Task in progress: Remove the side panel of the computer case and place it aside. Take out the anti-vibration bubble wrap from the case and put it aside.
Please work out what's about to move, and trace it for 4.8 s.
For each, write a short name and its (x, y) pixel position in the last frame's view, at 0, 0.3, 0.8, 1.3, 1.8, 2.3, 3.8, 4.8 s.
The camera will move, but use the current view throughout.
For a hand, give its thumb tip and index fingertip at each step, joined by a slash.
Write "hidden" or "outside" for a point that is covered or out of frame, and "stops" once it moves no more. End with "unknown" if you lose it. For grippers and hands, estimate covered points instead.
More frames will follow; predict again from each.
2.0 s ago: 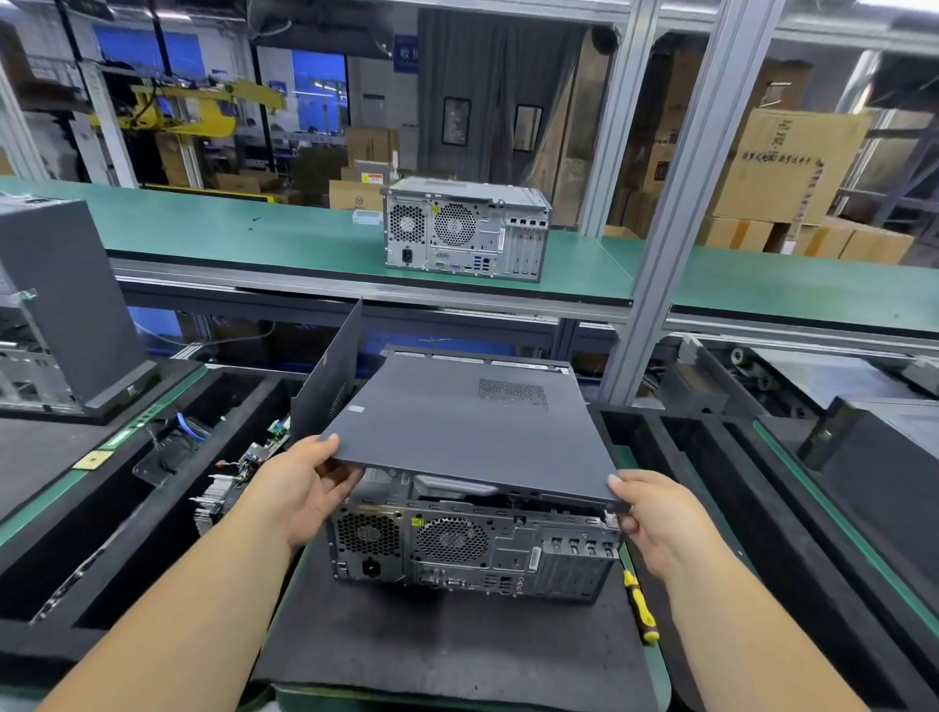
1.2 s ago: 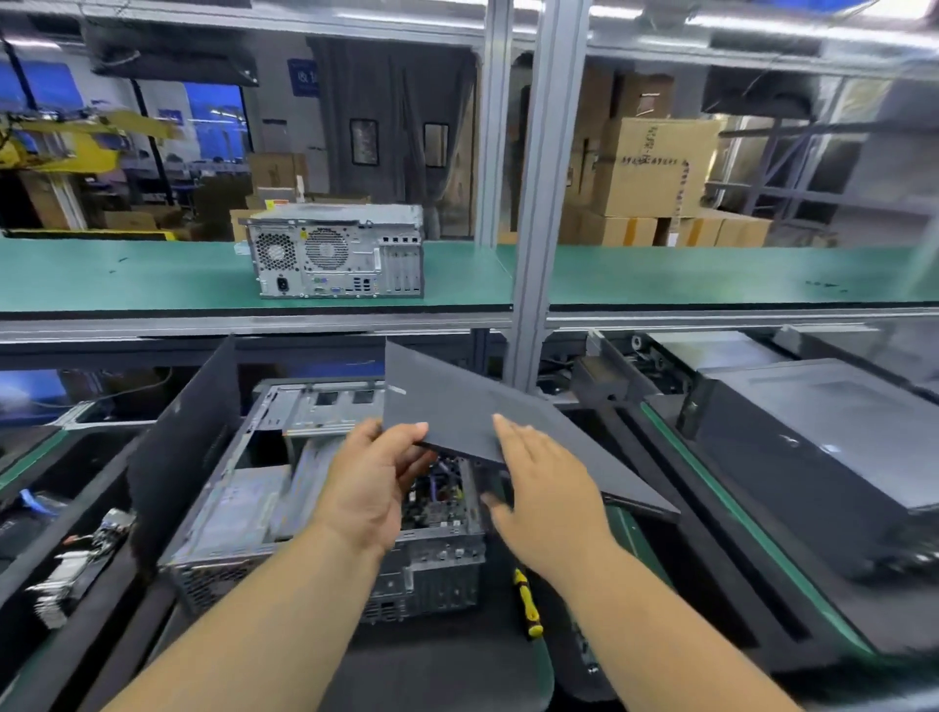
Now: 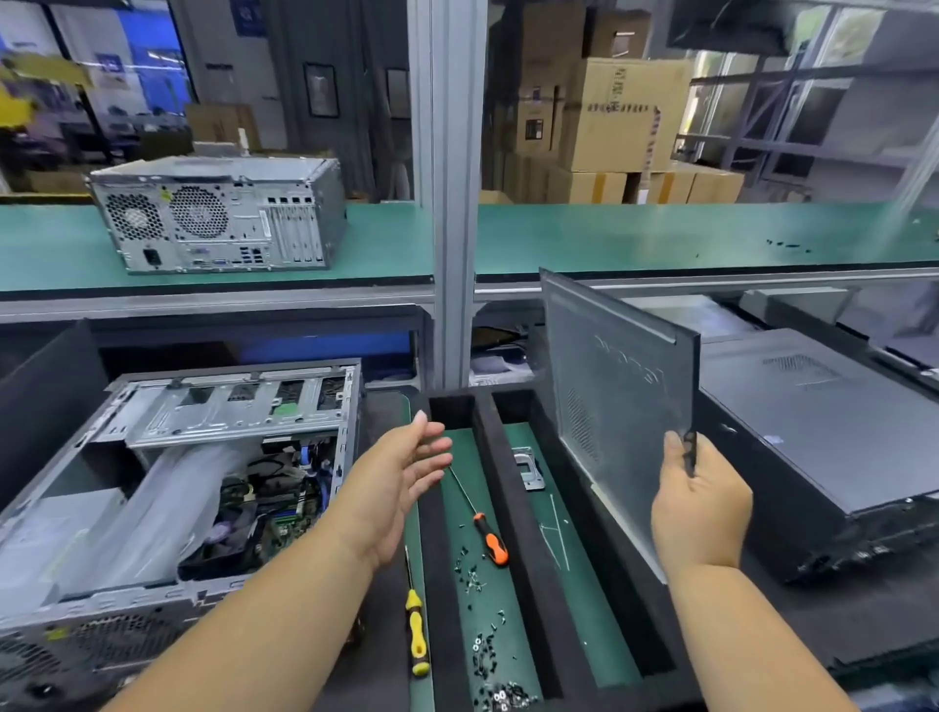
dark grey computer side panel: (616, 404) (629, 385) (618, 381) (603, 403) (609, 415) (622, 400) stops
clear air-column bubble wrap: (169, 511) (169, 511) (169, 511) (169, 511) (169, 511) (169, 511) (169, 511) (144, 517)
left hand: (421, 420)/(445, 432) (451, 409)/(469, 419) (496, 408)/(506, 414) (521, 426)/(524, 426) (548, 438)/(556, 437) (549, 451)/(554, 447) outside/(18, 514) (96, 549)/(78, 479)
right hand: (676, 437)/(672, 476) (660, 415)/(653, 448) (681, 401)/(675, 420) (663, 424)/(656, 442) (665, 459)/(664, 459) (664, 478)/(693, 455) (156, 569)/(115, 534) (124, 521)/(116, 489)

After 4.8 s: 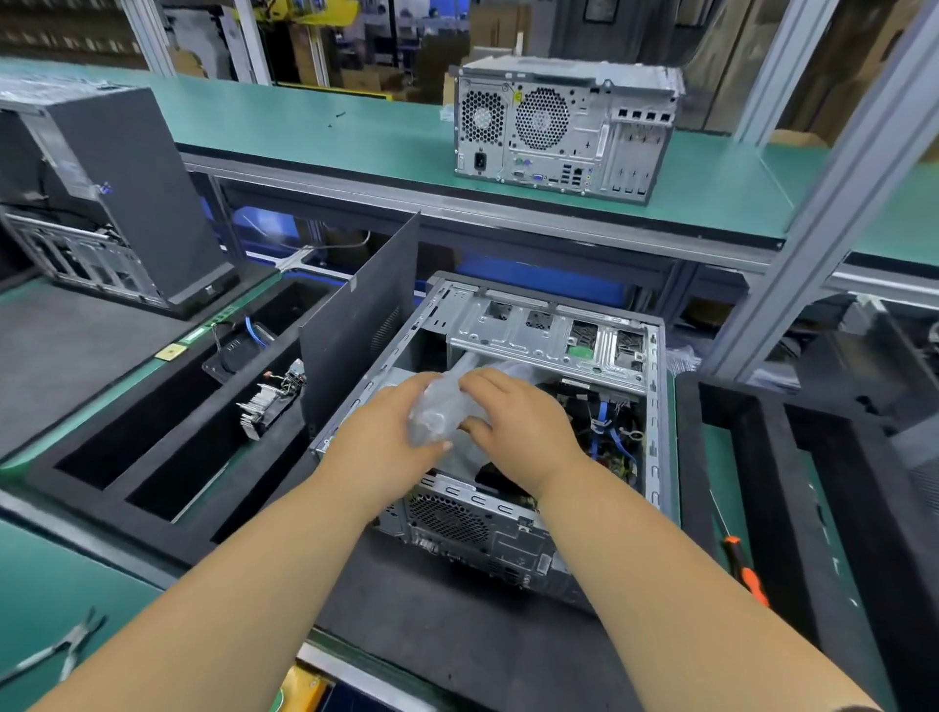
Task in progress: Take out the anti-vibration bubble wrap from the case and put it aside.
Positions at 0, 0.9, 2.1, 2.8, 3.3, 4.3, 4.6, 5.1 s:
clear air-column bubble wrap: (445, 408) (447, 422) outside outside outside outside outside outside
left hand: (450, 440)/(447, 372) (438, 386)/(453, 349) outside/(436, 661) outside outside outside outside outside
right hand: (463, 419)/(459, 387) (473, 432)/(480, 377) outside/(515, 652) outside outside outside outside outside

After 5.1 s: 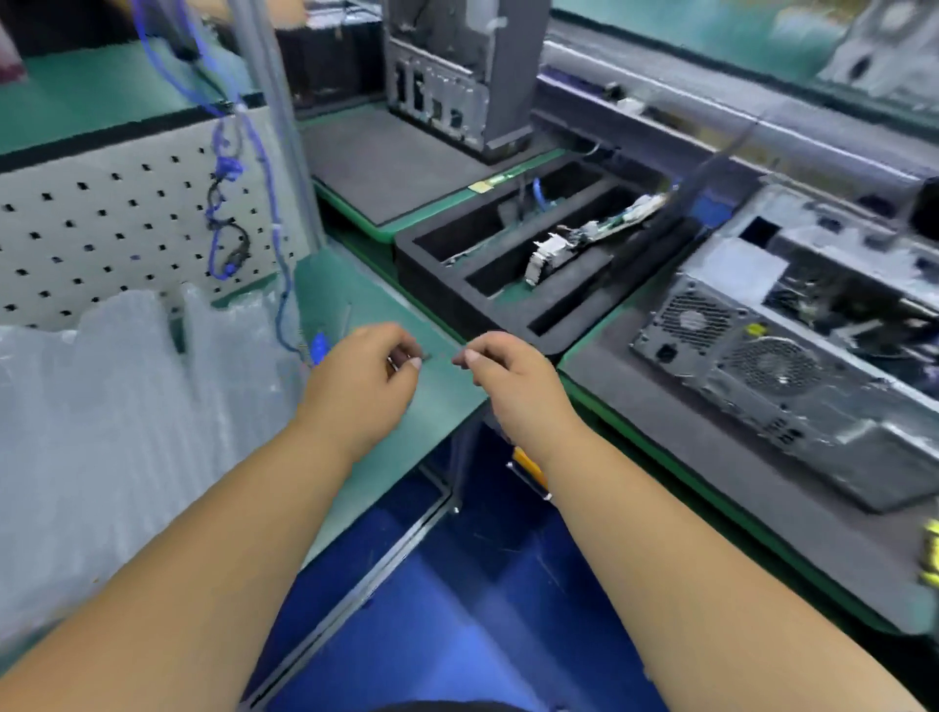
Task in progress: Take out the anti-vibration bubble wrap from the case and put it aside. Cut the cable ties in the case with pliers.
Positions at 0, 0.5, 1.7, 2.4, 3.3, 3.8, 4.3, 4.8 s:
grey-handled cutting pliers: (396, 370) (396, 370) (396, 370) (396, 370) (419, 363) (621, 298) outside outside
left hand: (413, 362)/(420, 359) (748, 359)/(763, 367) (770, 323)/(788, 320) (463, 357)/(462, 345) (421, 384)/(401, 376) (628, 296)/(630, 293) outside outside
right hand: (469, 355)/(455, 365) (843, 351)/(831, 361) (860, 306)/(849, 310) (580, 309)/(569, 312) (523, 309)/(512, 313) (657, 306)/(665, 279) outside outside

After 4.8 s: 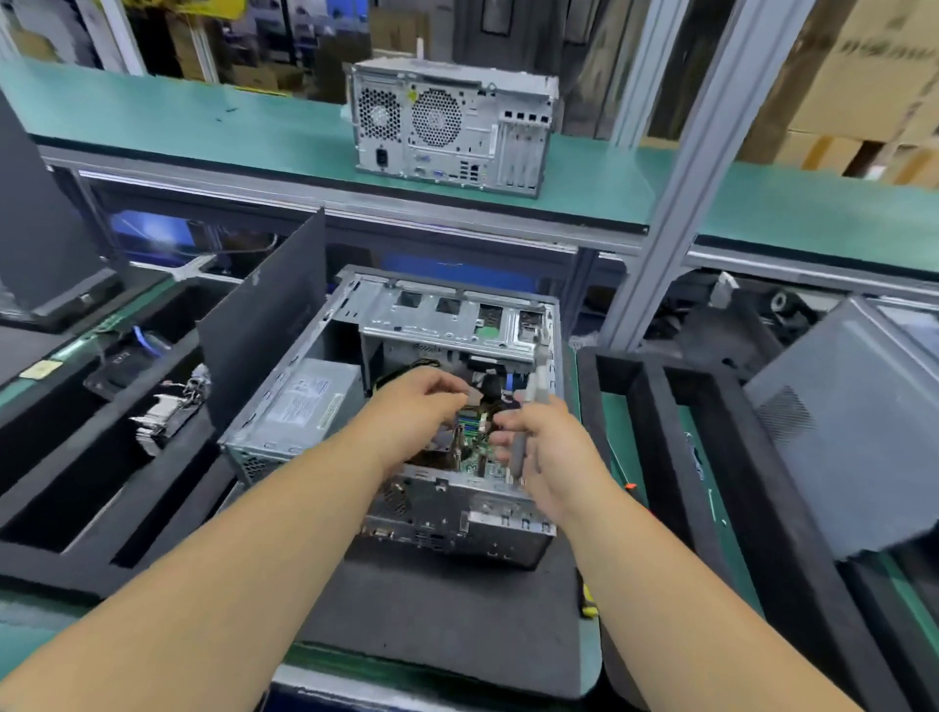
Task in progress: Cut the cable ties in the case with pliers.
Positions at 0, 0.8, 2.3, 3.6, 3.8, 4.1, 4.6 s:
grey-handled cutting pliers: (521, 433) (556, 411) (539, 445) (533, 455) stops
left hand: (464, 393)/(471, 389) (503, 410)/(486, 406) (493, 389)/(494, 373) (488, 395)/(488, 378) stops
right hand: (497, 421)/(507, 398) (492, 420)/(497, 393) (497, 414)/(484, 439) (493, 420)/(480, 440) (494, 426)/(482, 441) (487, 420)/(475, 440) (492, 397)/(492, 442)

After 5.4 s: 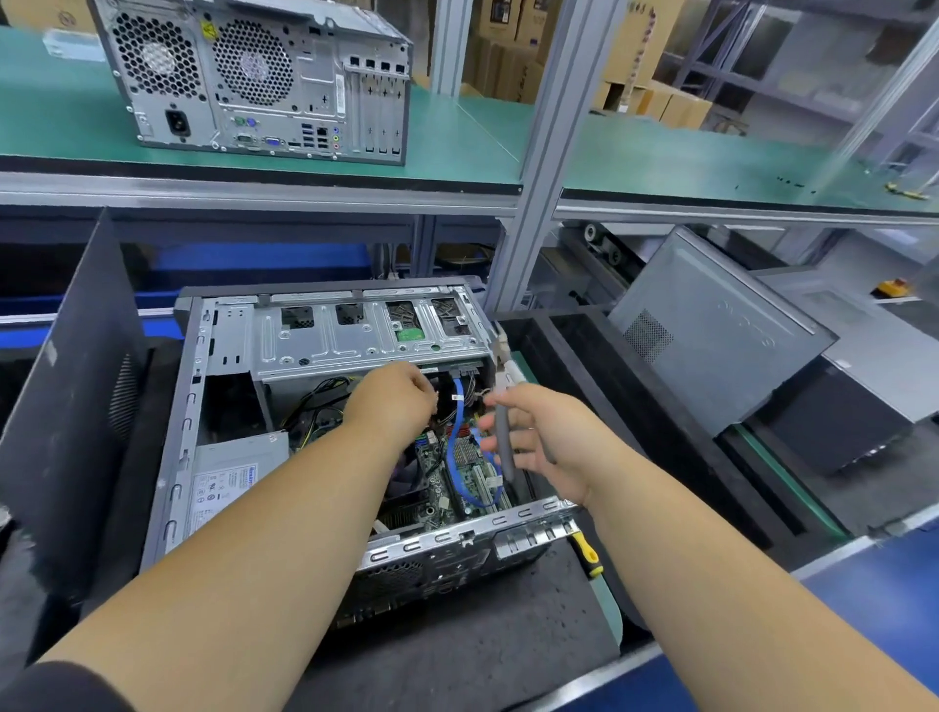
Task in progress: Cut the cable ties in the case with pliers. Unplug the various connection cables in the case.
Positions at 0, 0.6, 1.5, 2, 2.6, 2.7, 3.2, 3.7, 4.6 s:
grey-handled cutting pliers: (508, 399) (717, 388) (812, 407) (854, 402) outside outside outside outside hidden
small cable tie: (532, 383) (591, 369) hidden hidden hidden hidden hidden hidden hidden
left hand: (423, 400)/(430, 404) (583, 384)/(593, 379) (692, 393)/(678, 396) (748, 384)/(713, 379) (374, 515)/(414, 548) (292, 589)/(354, 613) outside outside outside
right hand: (491, 394)/(482, 402) (664, 382)/(626, 377) (755, 414)/(726, 407) (726, 431)/(683, 405) (453, 578)/(395, 562) (377, 624)/(333, 622) outside outside outside

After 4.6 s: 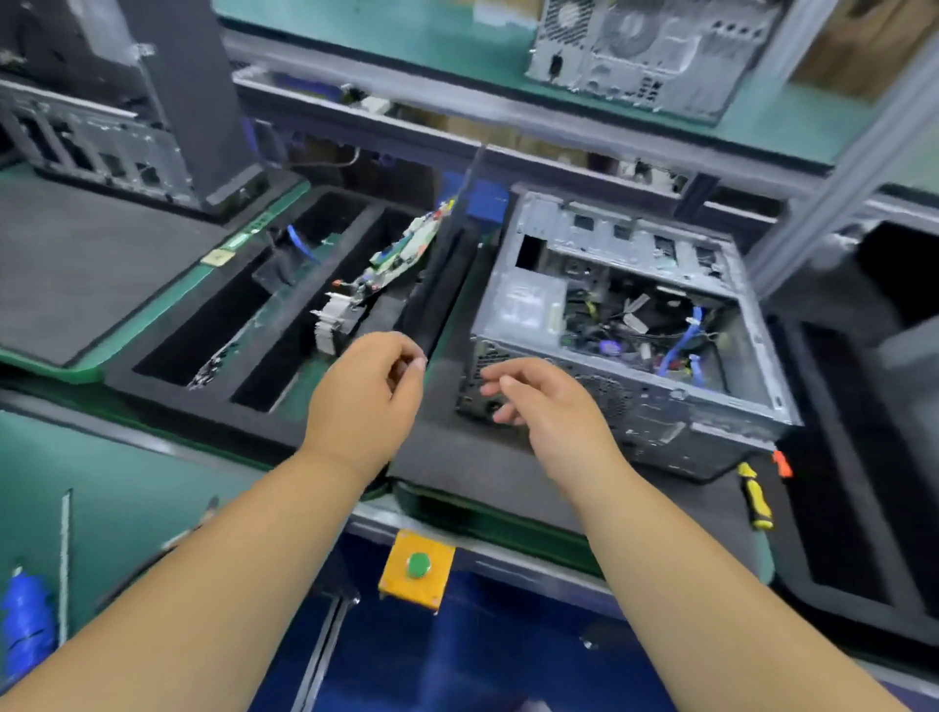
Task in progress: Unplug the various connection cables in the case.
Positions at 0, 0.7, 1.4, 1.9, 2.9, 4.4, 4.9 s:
blue SATA cable: (682, 341) (682, 341) (682, 341) (682, 341) (672, 367) (684, 370) (689, 376)
left hand: (415, 361)/(421, 369) (665, 329)/(681, 329) (682, 298)/(686, 303) (706, 312)/(698, 316) (702, 320)/(685, 327) (697, 321)/(693, 332) (689, 346)/(692, 346)
right hand: (507, 381)/(484, 377) (746, 328)/(736, 328) (705, 330)/(700, 343) (715, 308)/(715, 301) (715, 305)/(724, 302) (709, 302)/(725, 313) (723, 306)/(723, 317)

